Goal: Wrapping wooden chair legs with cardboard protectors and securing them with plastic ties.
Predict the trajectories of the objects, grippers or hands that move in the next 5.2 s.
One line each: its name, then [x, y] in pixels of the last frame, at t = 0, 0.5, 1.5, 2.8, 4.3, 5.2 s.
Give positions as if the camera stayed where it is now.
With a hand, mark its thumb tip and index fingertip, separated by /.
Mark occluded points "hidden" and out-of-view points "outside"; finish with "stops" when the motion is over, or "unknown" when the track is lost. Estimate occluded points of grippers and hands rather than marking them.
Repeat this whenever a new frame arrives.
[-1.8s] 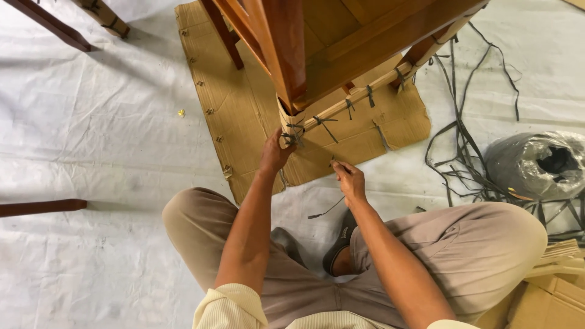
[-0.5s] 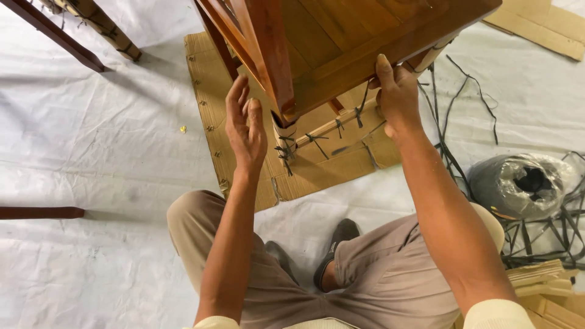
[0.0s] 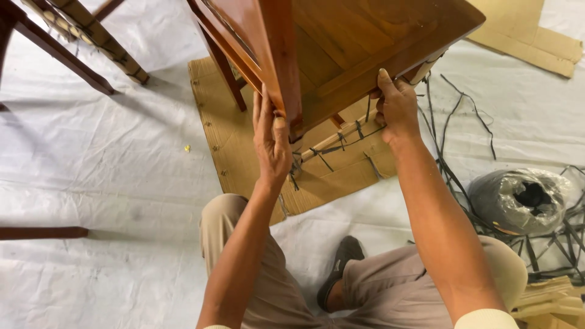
brown wooden chair: [320, 59] [339, 54] [355, 86] stops
short black plastic tie: [368, 108] [401, 106] [418, 141] [363, 154] [421, 214] [397, 181]
left hand: [280, 120]/[265, 91] [319, 116]/[319, 93] [357, 150]/[355, 148] [274, 239]/[276, 234] [340, 252]/[341, 242] [320, 196]/[319, 191]
right hand: [382, 71]/[377, 86] [420, 48]/[413, 59] [428, 138]/[420, 130] [369, 156]/[373, 155] [424, 211]/[426, 208] [401, 179]/[404, 179]

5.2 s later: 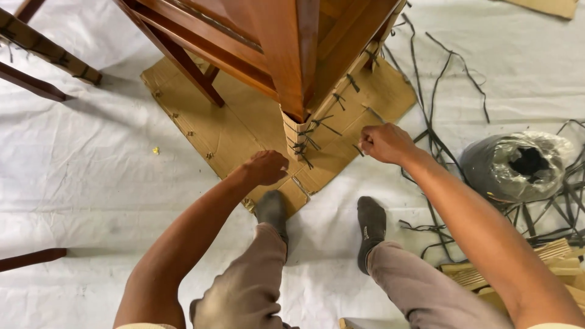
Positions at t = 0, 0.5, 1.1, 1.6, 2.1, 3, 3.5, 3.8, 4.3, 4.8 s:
short black plastic tie: [359, 148] [353, 177] [324, 180] [304, 151] [301, 165] [301, 176] [299, 175] stops
left hand: [286, 175]/[286, 170] [291, 137]/[292, 134] [298, 147]/[302, 139] [269, 152]/[271, 147] [281, 168]/[282, 173] [298, 178]/[300, 180] [301, 179]/[300, 180] [300, 181]/[302, 183] [299, 184]/[299, 181] [292, 172]/[291, 177]
right hand: [362, 145]/[365, 145] [337, 147]/[335, 148] [305, 151]/[307, 155] [314, 153]/[311, 152] [315, 165]/[315, 169] [301, 183]/[302, 187] [303, 176]/[305, 173] [296, 172]/[301, 172] [300, 175]/[298, 170] [302, 175]/[299, 172]

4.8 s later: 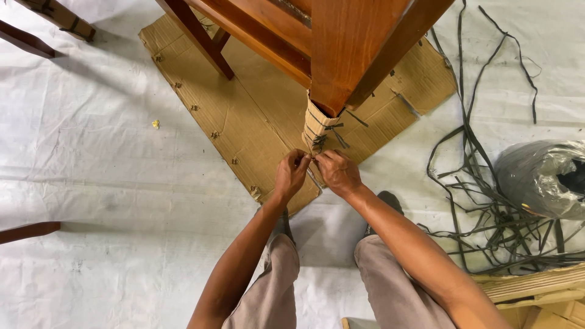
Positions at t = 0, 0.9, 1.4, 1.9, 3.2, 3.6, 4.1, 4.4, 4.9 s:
short black plastic tie: [313, 157] [315, 153] [316, 152] [316, 150] [319, 147] [314, 148] [314, 148] [310, 147] [316, 145]
left hand: [308, 155]/[307, 159] [308, 149]/[312, 152] [314, 157]/[314, 150] [306, 154]/[303, 150] [303, 156]/[313, 143] [307, 156]/[310, 150] [311, 152]/[310, 150] [298, 141]/[304, 141] [310, 144]/[314, 146]
right hand: [319, 160]/[317, 156] [318, 153]/[321, 152] [319, 155]/[318, 152] [326, 150]/[329, 147] [329, 155]/[323, 148] [320, 153]/[315, 145] [318, 150]/[315, 144] stops

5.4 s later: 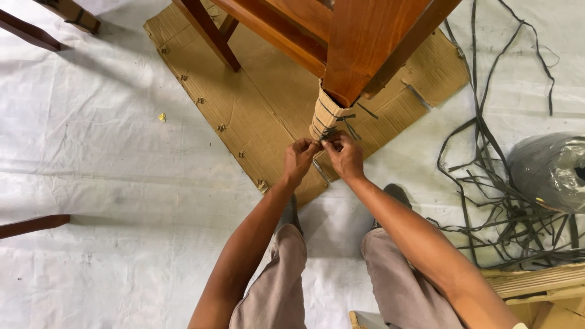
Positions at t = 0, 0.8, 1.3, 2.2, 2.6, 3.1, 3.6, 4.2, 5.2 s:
brown wooden chair: [334, 46] [334, 46] [334, 46] [334, 46] [334, 46] [334, 46] [334, 46] [334, 46] outside
short black plastic tie: [321, 142] [320, 142] [320, 142] [319, 143] [320, 136] [318, 137] [331, 123] stops
left hand: [315, 143]/[318, 144] [315, 145]/[318, 147] [314, 144]/[318, 147] [315, 146]/[315, 142] [310, 137]/[311, 135] [307, 137]/[306, 133] [305, 165]/[305, 159] [262, 147]/[262, 143] outside
right hand: [324, 141]/[329, 139] [325, 147]/[326, 141] [323, 148]/[322, 142] [321, 146]/[320, 142] [327, 143]/[329, 141] [325, 153]/[330, 154] [356, 179]/[357, 177] [432, 146]/[433, 141] outside

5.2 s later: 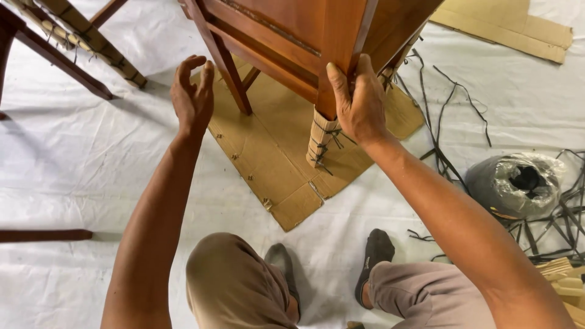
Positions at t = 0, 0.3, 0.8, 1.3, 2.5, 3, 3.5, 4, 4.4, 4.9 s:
brown wooden chair: [315, 50] [310, 32] [303, 35] [298, 36] [276, 30] [279, 31] [293, 30] [288, 29] [281, 46] [270, 50]
left hand: [210, 65]/[205, 61] [199, 39]/[195, 39] [161, 6]/[183, 9] [161, 11]/[189, 25] [200, 71]/[198, 66] [206, 90]/[212, 94] [247, 95]/[253, 92] [293, 112]/[286, 108] [312, 119]/[306, 110] [309, 136]/[308, 133]
right hand: [332, 69]/[342, 72] [324, 68]/[334, 64] [319, 88]/[326, 82] [326, 91]/[331, 82] [347, 57]/[381, 42] [336, 61]/[387, 48] [369, 32]/[407, 8] [349, 50]/[371, 39] [368, 36]/[372, 26] [345, 123]/[343, 98]

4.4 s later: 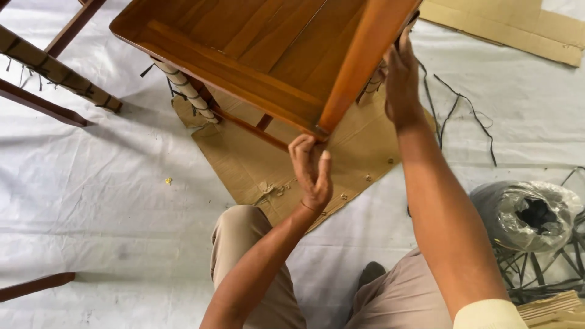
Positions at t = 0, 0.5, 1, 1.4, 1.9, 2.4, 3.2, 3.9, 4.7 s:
brown wooden chair: [283, 64] [271, 71] [282, 69] stops
folded cardboard strip: [548, 306] [548, 306] [548, 306] [548, 306] [548, 306] outside outside [479, 278] [481, 270]
folded cardboard strip: hidden hidden hidden hidden hidden hidden hidden [474, 272] [497, 288]
left hand: [325, 151]/[317, 140] [321, 163]/[320, 157] [374, 230]/[365, 230] [383, 242]/[378, 238] [383, 249]/[378, 244] [383, 251]/[379, 246] [388, 253]/[383, 248] [387, 252]/[383, 247] [392, 257]/[389, 252]
right hand: [391, 41]/[395, 24] [362, 144]/[360, 113] [396, 228]/[398, 218] [420, 260]/[423, 250] [476, 270]/[482, 267] [475, 285]/[485, 291] [485, 309]/[482, 310] [444, 273]/[451, 275] [471, 288]/[466, 295]

